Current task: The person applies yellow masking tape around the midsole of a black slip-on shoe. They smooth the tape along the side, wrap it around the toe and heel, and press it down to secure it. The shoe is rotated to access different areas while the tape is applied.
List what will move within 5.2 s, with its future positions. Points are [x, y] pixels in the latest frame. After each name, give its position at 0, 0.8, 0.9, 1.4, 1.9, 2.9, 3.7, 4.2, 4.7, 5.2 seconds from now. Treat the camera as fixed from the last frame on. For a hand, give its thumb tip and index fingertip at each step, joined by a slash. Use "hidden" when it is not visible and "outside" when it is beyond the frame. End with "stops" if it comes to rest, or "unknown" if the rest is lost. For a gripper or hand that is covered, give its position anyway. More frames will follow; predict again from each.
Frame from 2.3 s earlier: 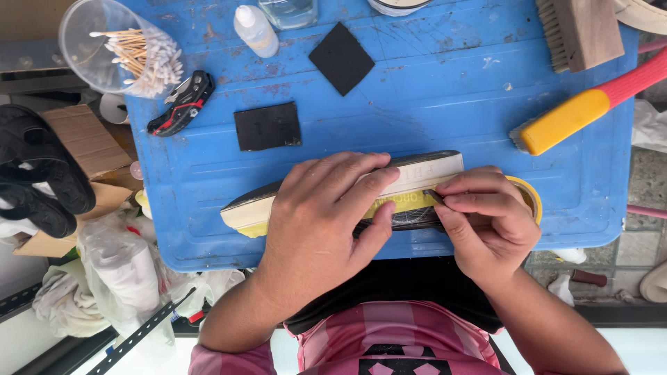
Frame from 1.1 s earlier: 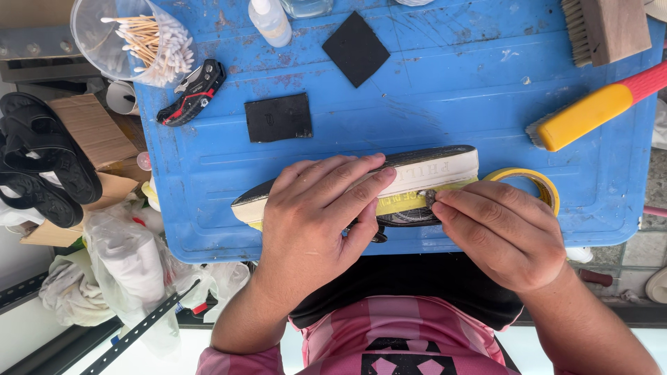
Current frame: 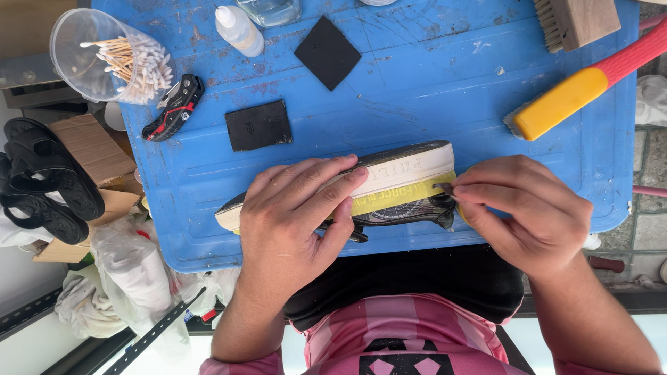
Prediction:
black slip-on shoe with yellow tape: [344, 192] [343, 189] [345, 189] [346, 187] [343, 188] [361, 278] [449, 286] stops
small metal blade tool: [445, 187] [443, 184] [454, 184] [451, 182] [456, 177] [515, 206] [491, 301] [488, 299] [495, 290] [499, 273]
roll of yellow masking tape: [494, 195] [494, 195] [494, 195] [494, 195] [494, 195] [539, 219] [535, 179] stops
left hand: [346, 198]/[360, 171] [346, 198]/[360, 171] [346, 198]/[360, 171] [345, 198]/[361, 171] [342, 196]/[357, 170] [387, 298]/[410, 227] [452, 306]/[452, 257] [452, 307]/[454, 254] [459, 306]/[453, 253] [454, 309]/[450, 254]
right hand: [453, 194]/[466, 186] [451, 192]/[465, 184] [458, 188]/[474, 184] [458, 189]/[472, 182] [467, 181]/[480, 178] [517, 211]/[532, 214] [500, 314]/[504, 308] [506, 319]/[500, 303] [511, 299]/[512, 289] [512, 279]/[514, 276]

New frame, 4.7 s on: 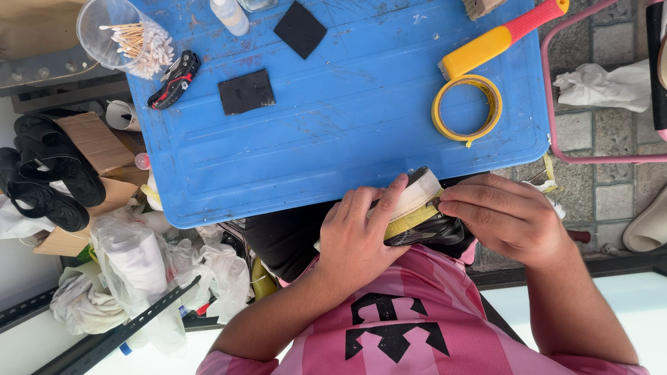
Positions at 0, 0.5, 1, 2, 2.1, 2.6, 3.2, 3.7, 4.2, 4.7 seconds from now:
black slip-on shoe with yellow tape: [406, 211] [407, 212] [389, 214] [374, 225] [375, 225] [365, 229] [342, 236] [332, 237] [308, 224] [296, 198]
small metal blade tool: [436, 202] [442, 193] [428, 197] [394, 211] [397, 210] [391, 212] [378, 220] [362, 221] [356, 221] [372, 149]
left hand: [416, 236]/[401, 176] [412, 240]/[398, 177] [380, 241]/[372, 172] [377, 258]/[368, 183] [378, 258]/[369, 184] [374, 258]/[358, 187] [351, 262]/[331, 191] [339, 262]/[321, 189] [297, 248]/[299, 168] [289, 131]/[345, 109]
right hand: [451, 212]/[447, 196] [454, 199]/[453, 192] [440, 200]/[446, 193] [402, 219]/[405, 207] [404, 219]/[407, 207] [396, 218]/[403, 211] [385, 225]/[393, 225] [372, 228]/[377, 222] [363, 223]/[367, 220] [383, 151]/[389, 145]

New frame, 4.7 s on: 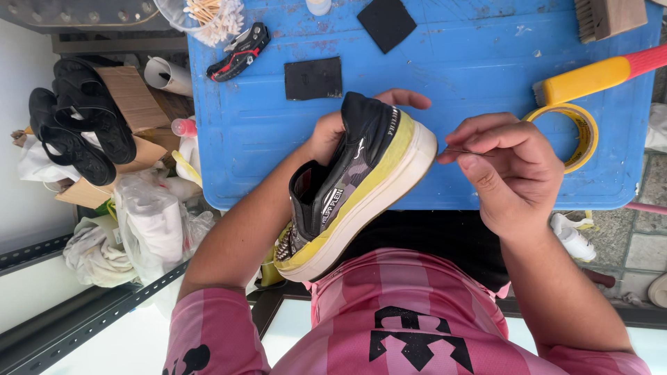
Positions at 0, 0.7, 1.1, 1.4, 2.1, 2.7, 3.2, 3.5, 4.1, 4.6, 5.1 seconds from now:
black slip-on shoe with yellow tape: [354, 187] [360, 194] [362, 194] [362, 196] [362, 198] [363, 167] [374, 157] [378, 155] [369, 154] [380, 129] [375, 112]
small metal blade tool: [454, 152] [443, 174] [436, 176] [430, 180] [446, 179] [474, 172] [501, 138] [497, 107] [477, 103] [500, 30] [506, 23]
left hand: [369, 117]/[424, 104] [388, 131]/[429, 134] [385, 139]/[431, 137] [386, 142]/[433, 140] [396, 142]/[422, 145] [424, 124]/[439, 103] [359, 127]/[374, 72] [336, 215]/[311, 163] [333, 225]/[292, 160] [319, 200]/[256, 124] [303, 169]/[251, 110]
right hand: [466, 156]/[476, 151] [454, 178]/[463, 166] [445, 182]/[453, 176] [442, 182]/[441, 179] [457, 174]/[454, 172] [475, 174]/[487, 164] [504, 142]/[518, 131] [499, 112]/[510, 105] [476, 109]/[487, 105] [512, 42]/[513, 43] [517, 44]/[499, 54]

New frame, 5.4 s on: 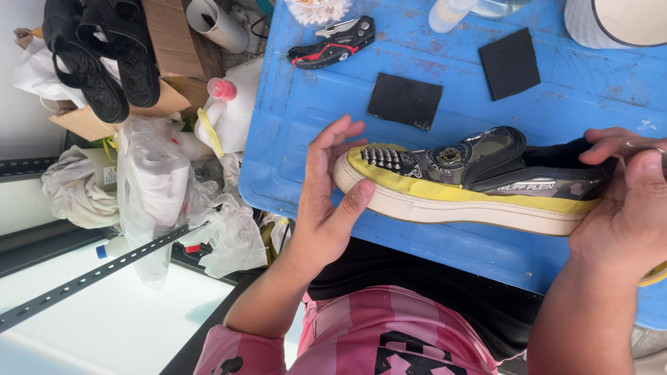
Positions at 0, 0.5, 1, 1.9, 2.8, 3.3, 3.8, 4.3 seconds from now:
black slip-on shoe with yellow tape: [471, 179] [488, 187] [485, 187] [487, 190] [470, 204] [465, 207] [474, 214] [463, 208]
small metal blade tool: [638, 149] [637, 157] [636, 157] [640, 165] [651, 159] [620, 159] [628, 163] [650, 169]
left hand: [374, 183]/[344, 123] [417, 197]/[417, 183] [409, 194]/[415, 173] [416, 193]/[411, 188] [396, 256]/[349, 150] [385, 237]/[355, 147] [418, 267]/[468, 178] [442, 243]/[515, 160]
right hand: [638, 166]/[622, 169] [634, 167]/[632, 172] [634, 170]/[631, 174] [636, 173]/[634, 178] [653, 172]/[641, 180] [621, 167]/[614, 180] [630, 167]/[629, 173] [652, 172]/[654, 177]

